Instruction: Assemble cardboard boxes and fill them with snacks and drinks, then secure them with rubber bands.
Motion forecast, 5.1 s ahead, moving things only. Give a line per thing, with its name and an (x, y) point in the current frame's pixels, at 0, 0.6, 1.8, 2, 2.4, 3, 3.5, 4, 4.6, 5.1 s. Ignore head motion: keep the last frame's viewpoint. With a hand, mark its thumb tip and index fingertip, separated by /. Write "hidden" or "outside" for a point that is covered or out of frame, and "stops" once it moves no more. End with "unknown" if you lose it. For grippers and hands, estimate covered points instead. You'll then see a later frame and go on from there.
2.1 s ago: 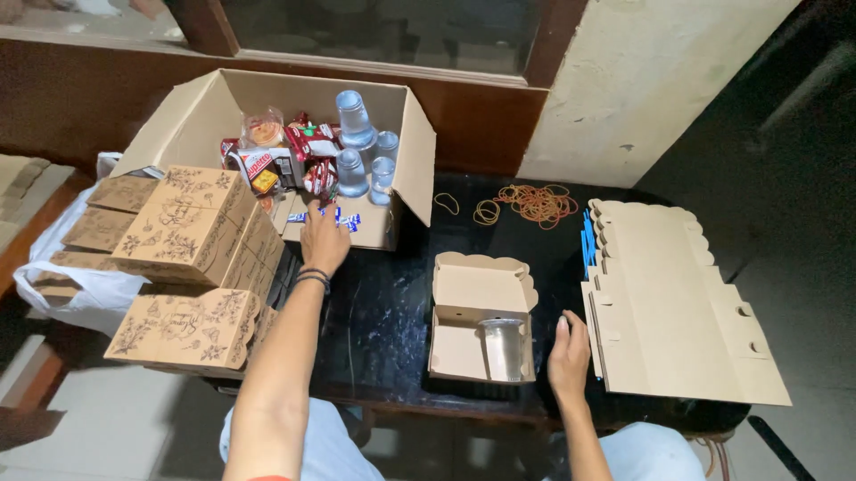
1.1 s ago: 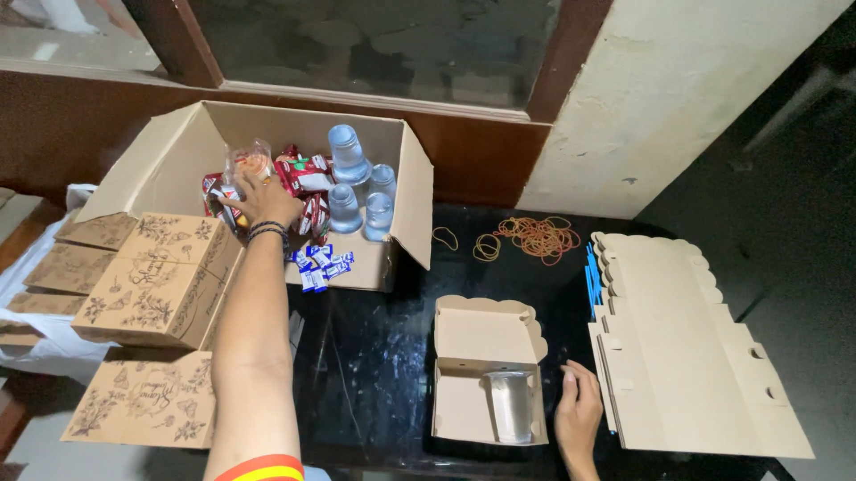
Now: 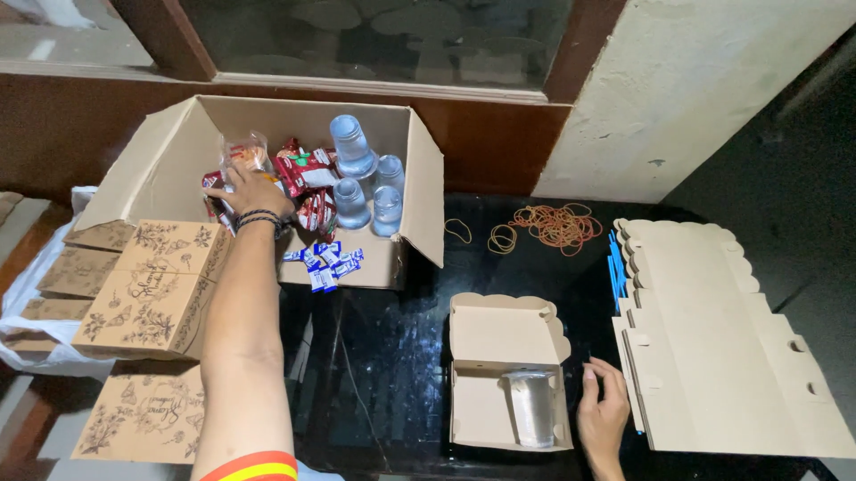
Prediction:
small printed cardboard snack box: (510, 381) (510, 381) (510, 381) (510, 381) (508, 372) (508, 374) (508, 371) (508, 374) (517, 361) (517, 361)
round pastry in clear wrapper: (246, 156) (263, 135) (547, 390) (522, 397) (493, 402) (480, 409) (482, 398) (483, 398) (501, 402) (501, 402)
left hand: (290, 212)/(250, 169) (281, 194)/(263, 140) (427, 393)/(420, 359) (443, 401)/(425, 361) (454, 417)/(449, 363) (460, 419)/(454, 366) (457, 418)/(453, 366) (456, 416)/(452, 367) (442, 416)/(450, 364) (409, 324)/(407, 294)
right hand: (591, 372)/(584, 365) (567, 354)/(557, 346) (550, 376)/(567, 347) (524, 391)/(552, 373) (505, 391)/(506, 386) (470, 418)/(480, 381) (463, 417)/(489, 383) (466, 425)/(475, 394) (591, 365)/(588, 349) (582, 360)/(574, 352)

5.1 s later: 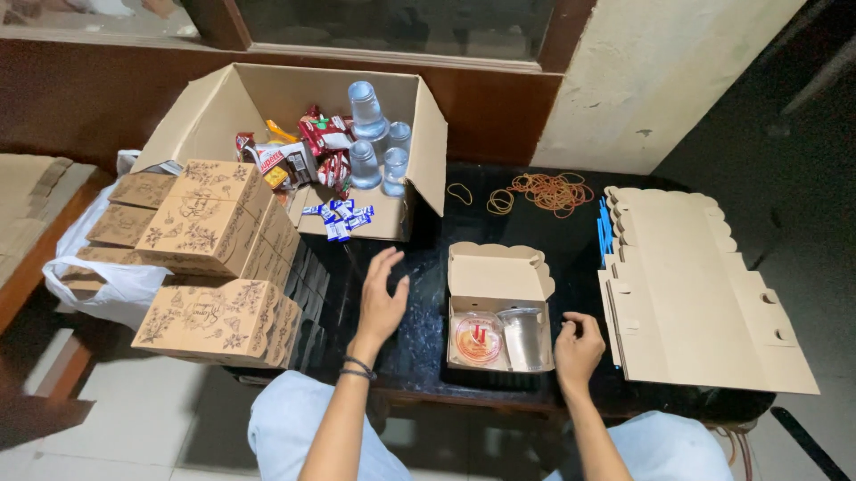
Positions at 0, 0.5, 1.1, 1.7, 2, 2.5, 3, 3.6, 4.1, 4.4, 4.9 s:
red and white snack packet: (333, 171) (333, 171) (337, 169) (334, 199) (441, 304) (506, 325) (512, 331) (498, 339) (496, 356) (490, 350) (484, 314)
left hand: (405, 281)/(403, 254) (335, 184)/(334, 176) (335, 188)/(333, 190) (323, 219)/(318, 229) (410, 318)/(401, 328) (475, 339)/(465, 346) (480, 344)/(474, 335) (487, 343)/(486, 342) (488, 343)/(492, 339) (482, 342)/(484, 338) (473, 332)/(459, 337)
right hand: (572, 326)/(564, 317) (572, 325)/(564, 318) (566, 321)/(559, 317) (565, 322)/(555, 316) (582, 320)/(578, 311) (514, 340)/(516, 311) (511, 333)/(520, 326) (511, 332)/(502, 324) (505, 341)/(502, 346) (515, 339)/(502, 324) (496, 351)/(502, 312)

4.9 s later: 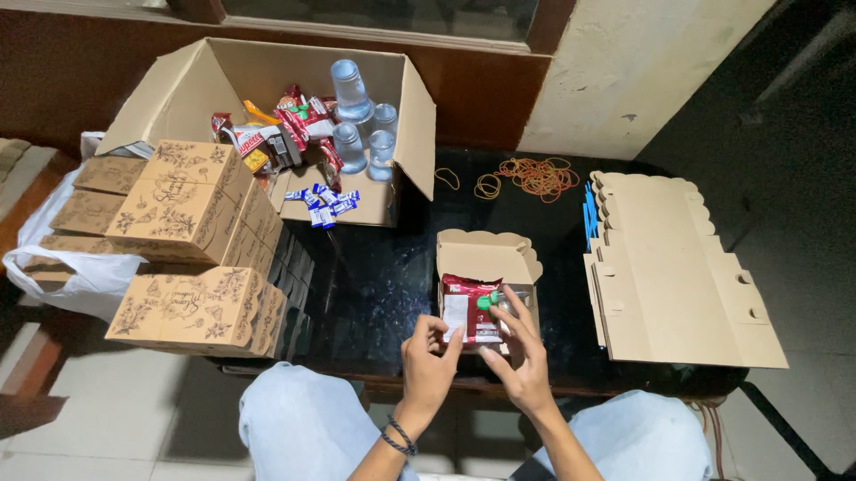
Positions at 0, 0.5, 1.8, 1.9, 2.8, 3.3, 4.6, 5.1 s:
left hand: (461, 329)/(447, 334) (462, 337)/(459, 328) (456, 329)/(442, 292) (448, 324)/(423, 288) (358, 248)/(342, 234) (371, 239)/(363, 224) (388, 299)/(395, 293) (391, 301)/(398, 296)
right hand: (485, 350)/(491, 309) (473, 340)/(476, 318) (496, 332)/(507, 298) (524, 318)/(546, 287) (513, 320)/(521, 288) (509, 318)/(517, 288) (587, 242)/(593, 246) (593, 239)/(595, 245)

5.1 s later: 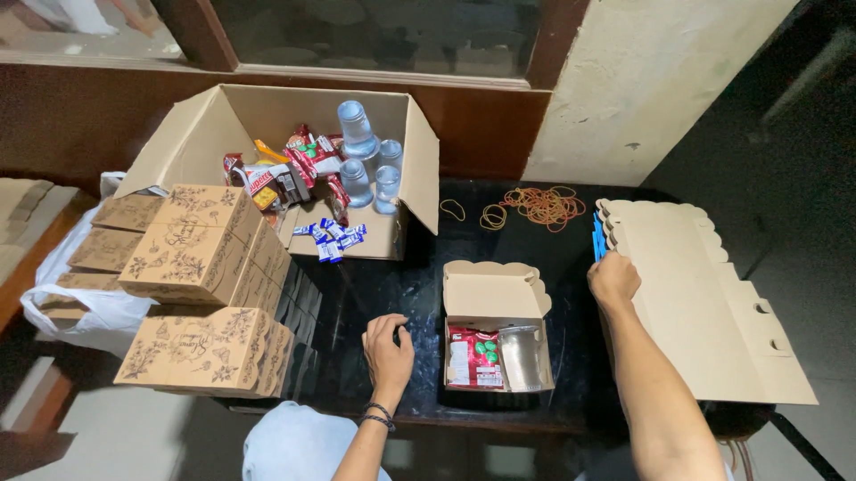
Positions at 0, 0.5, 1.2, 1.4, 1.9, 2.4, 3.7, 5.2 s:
blue drinking straw: hidden (598, 239) (612, 234) (603, 258) (496, 348) (487, 359) (487, 359) hidden
left hand: (401, 330)/(408, 325) (401, 327)/(408, 323) (402, 328)/(409, 324) (405, 327)/(412, 323) (412, 335)/(411, 320) (454, 333)/(438, 303) (442, 327)/(442, 305) (440, 372)/(444, 311)
right hand: (602, 264)/(605, 270) (605, 255)/(604, 261) (613, 245)/(612, 249) (598, 267)/(595, 268) (508, 368)/(510, 355) (536, 339)/(534, 334) (545, 333)/(542, 310) (532, 376)/(541, 304)

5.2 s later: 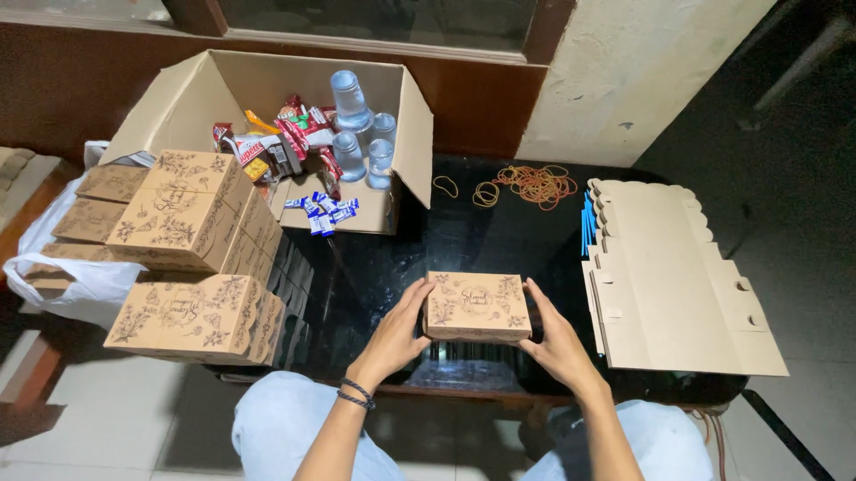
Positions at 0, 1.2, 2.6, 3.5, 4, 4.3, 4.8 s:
left hand: (429, 342)/(434, 283) (434, 344)/(450, 298) (442, 314)/(433, 304) (438, 309)/(432, 319) (440, 315)/(436, 315) (439, 315)/(441, 314) (443, 321)/(439, 312)
right hand: (519, 347)/(529, 278) (509, 351)/(501, 298) (503, 327)/(520, 284) (510, 320)/(519, 283) (507, 322)/(519, 285) (499, 332)/(517, 281) (504, 343)/(518, 285)

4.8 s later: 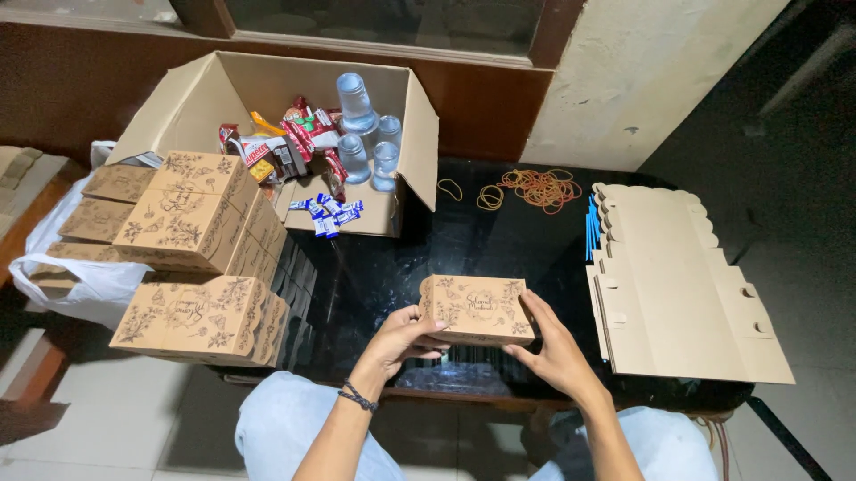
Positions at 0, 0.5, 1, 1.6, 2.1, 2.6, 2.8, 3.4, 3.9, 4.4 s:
yellowish rubber band: (451, 188) (451, 188) (451, 188) (451, 188) (451, 188) (451, 188) (451, 188) (467, 186) (479, 259) (480, 353)
left hand: (445, 324)/(441, 315) (441, 321)/(414, 303) (468, 329)/(458, 288) (463, 345)/(442, 285) (464, 342)/(447, 284) (428, 344)/(422, 268) (443, 270)/(458, 246) (474, 201)/(475, 195) (470, 262)/(479, 251) (480, 355)/(480, 333)
right hand: (507, 348)/(521, 289) (518, 322)/(544, 282) (500, 327)/(518, 289) (508, 324)/(527, 289) (507, 317)/(528, 282) (564, 323)/(562, 294) (591, 319)/(577, 302) (585, 312)/(578, 300) (574, 319)/(572, 311) (468, 373)/(490, 332)

